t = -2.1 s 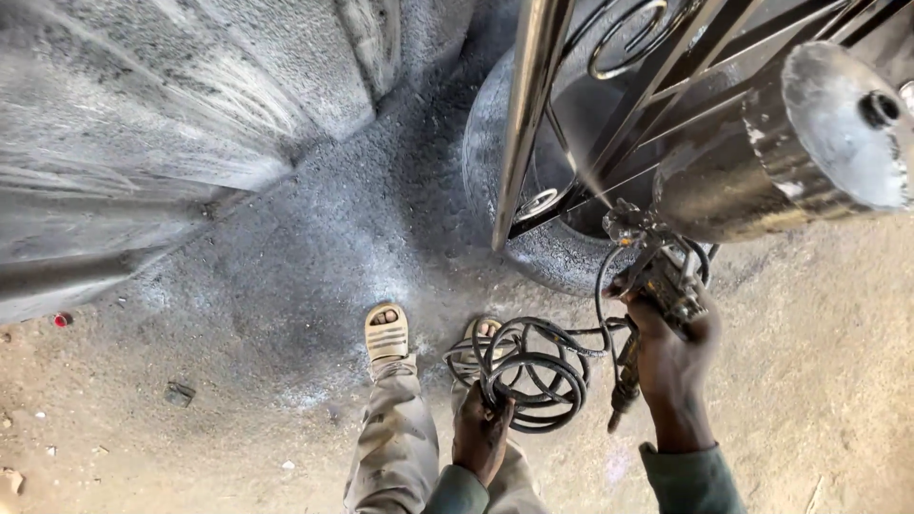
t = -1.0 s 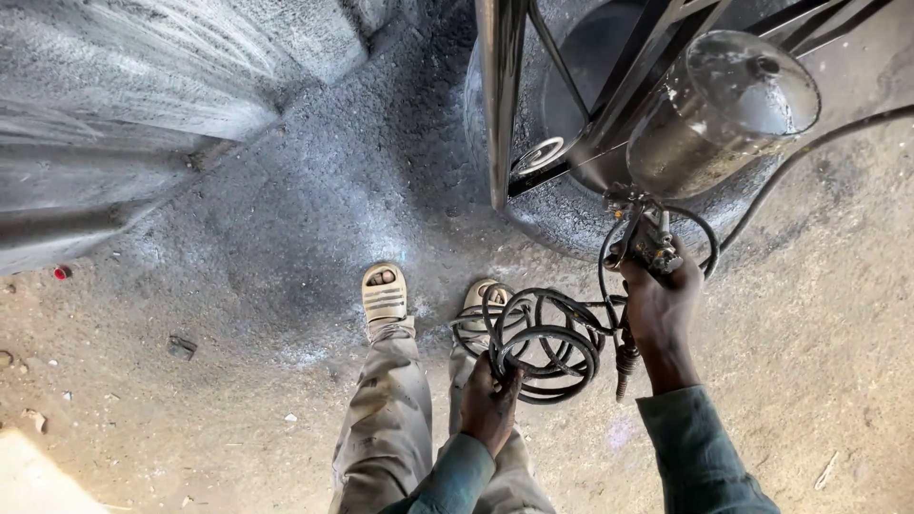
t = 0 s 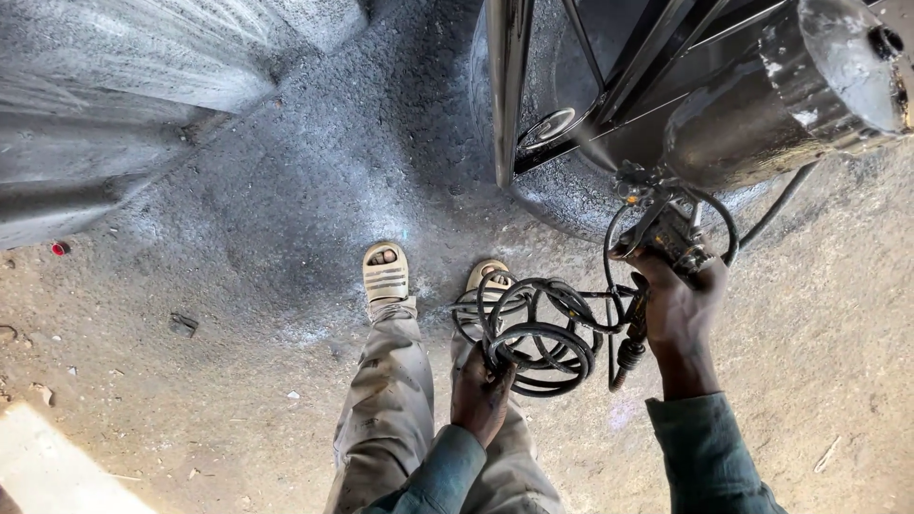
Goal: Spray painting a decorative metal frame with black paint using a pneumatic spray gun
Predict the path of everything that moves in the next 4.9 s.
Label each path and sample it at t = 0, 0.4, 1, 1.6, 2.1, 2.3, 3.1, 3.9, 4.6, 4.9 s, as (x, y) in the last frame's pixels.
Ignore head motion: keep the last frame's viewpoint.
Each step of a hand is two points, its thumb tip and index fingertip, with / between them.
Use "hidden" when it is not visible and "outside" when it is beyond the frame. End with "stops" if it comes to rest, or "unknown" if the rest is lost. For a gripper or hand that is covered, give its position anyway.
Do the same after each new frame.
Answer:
pneumatic spray gun with paint cup: (707, 164) (676, 169) (667, 185) (683, 296) (571, 270) (562, 251) (491, 237) (389, 271) (424, 231) (402, 245)
coiled black air hose: (536, 337) (534, 342) (533, 348) (513, 354) (470, 363) (469, 346) (477, 351) (470, 387) (463, 378) (454, 373)
left hand: (514, 362)/(509, 354) (513, 366)/(508, 359) (509, 373)/(505, 361) (489, 370)/(486, 365) (447, 382)/(445, 376) (449, 369)/(446, 360) (470, 365)/(461, 365) (443, 370)/(415, 348) (441, 390)/(439, 390) (436, 387)/(435, 382)
right hand: (639, 249)/(637, 237) (622, 255)/(620, 234) (611, 269)/(608, 255) (595, 332)/(616, 324) (512, 324)/(524, 309) (510, 307)/(527, 290) (496, 307)/(503, 275) (430, 328)/(464, 276) (464, 302)/(468, 255) (454, 314)/(472, 259)

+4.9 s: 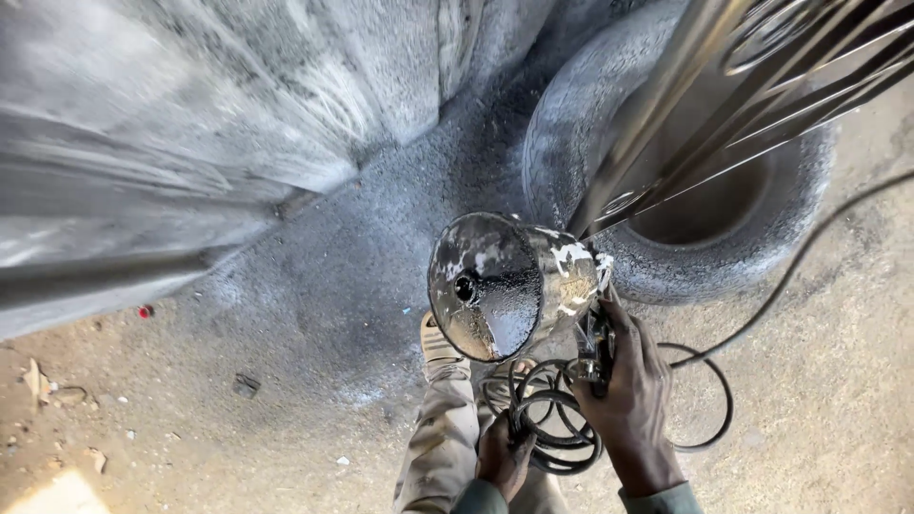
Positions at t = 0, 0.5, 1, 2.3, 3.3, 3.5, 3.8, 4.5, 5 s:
pneumatic spray gun with paint cup: (543, 293) (553, 288) (564, 228) hidden hidden hidden hidden hidden hidden
coiled black air hose: (550, 417) (560, 432) (579, 444) (663, 452) (622, 359) (664, 320) (699, 270) (759, 328) (777, 299)
left hand: (535, 430)/(532, 427) (547, 449)/(541, 438) (568, 465)/(562, 443) (646, 444)/(650, 392) (611, 343)/(615, 301) (626, 318)/(622, 271) (625, 272)/(640, 235) (664, 326)/(693, 281) (679, 295)/(679, 239)
right hand: (586, 349)/(611, 301) (622, 373)/(659, 308) (662, 401)/(713, 287) unknown

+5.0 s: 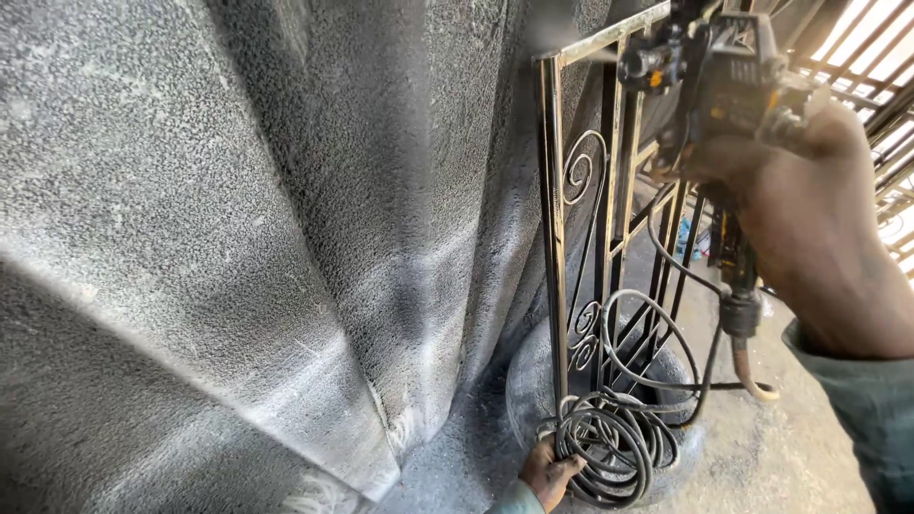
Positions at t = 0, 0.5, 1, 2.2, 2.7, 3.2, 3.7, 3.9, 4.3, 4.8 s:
pneumatic spray gun with paint cup: (721, 86) (689, 105) (584, 153) (790, 124) (805, 126) (710, 210) (723, 213) (696, 222) (719, 158) (740, 29)
coiled black air hose: (611, 448) (638, 458) (591, 447) (635, 456) (673, 431) (675, 416) (658, 400) (652, 397) (655, 397) (655, 381)
left hand: (585, 457)/(580, 440) (609, 472)/(612, 451) (579, 463)/(582, 449) (613, 459)/(615, 446) (650, 433)/(643, 424) (667, 416)/(648, 400) (650, 403)/(642, 396) (647, 399)/(643, 388) (644, 389)/(638, 393) unknown
right hand: (684, 146)/(671, 162) (685, 185)/(670, 200) (572, 292)/(593, 223) (753, 211)/(750, 168) (771, 202)/(773, 168) (692, 282)/(695, 251) (690, 278)/(687, 254) (672, 275)/(673, 269) (686, 241)/(683, 224) (698, 130)/(703, 86)

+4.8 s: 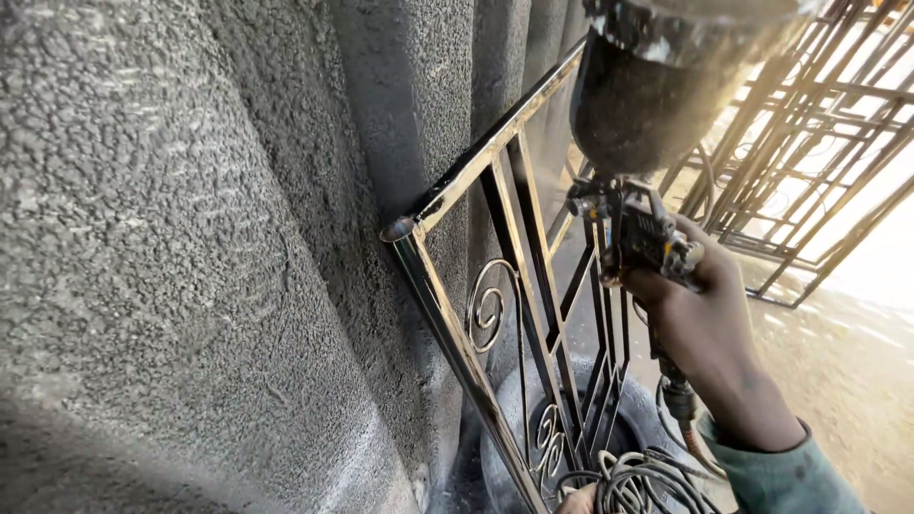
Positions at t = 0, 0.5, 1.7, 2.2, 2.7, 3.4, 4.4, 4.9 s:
pneumatic spray gun with paint cup: (643, 157) (647, 171) (805, 284) (749, 196) (698, 170) (689, 132) (756, 92) (697, 104)
coiled black air hose: (648, 513) (643, 493) (716, 503) (736, 468) (706, 451) (674, 433) hidden hidden
right hand: (628, 284)/(618, 223) (621, 302)/(614, 260) (807, 358)/(791, 341) (768, 222)/(750, 226) (705, 183)/(698, 185) (692, 154)/(686, 156) (745, 170)/(737, 155) (679, 178)/(682, 151)

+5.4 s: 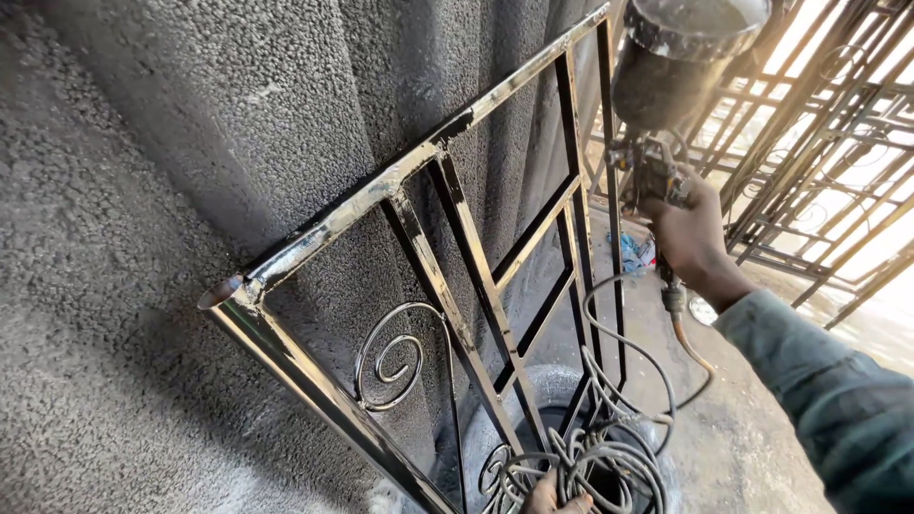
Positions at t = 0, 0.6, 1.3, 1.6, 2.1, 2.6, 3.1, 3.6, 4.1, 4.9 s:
pneumatic spray gun with paint cup: (660, 128) (637, 259) (680, 306) (774, 419) (874, 513) outside outside outside outside outside
coiled black air hose: (607, 468) (610, 509) outside outside outside outside outside outside outside outside
left hand: (589, 495)/(588, 467) (592, 512)/(591, 493) outside outside outside outside outside outside outside outside
right hand: (639, 205)/(633, 179) (644, 293)/(635, 296) (667, 333)/(666, 322) (778, 488)/(786, 494) outside outside outside outside outside outside

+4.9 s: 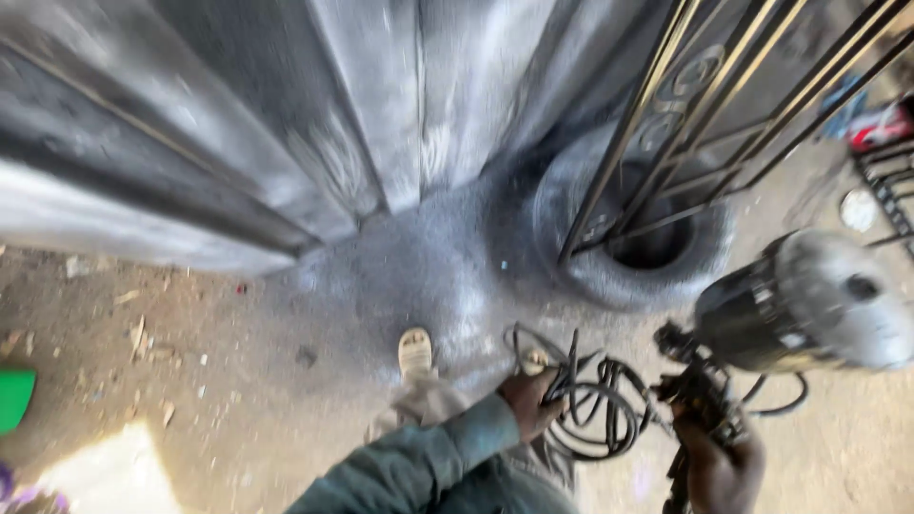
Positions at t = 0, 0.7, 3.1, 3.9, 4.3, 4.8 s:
pneumatic spray gun with paint cup: (743, 328) hidden hidden outside outside outside
coiled black air hose: (593, 404) (573, 338) hidden outside outside outside
left hand: (571, 401)/(565, 369) (563, 345)/(561, 338) unknown

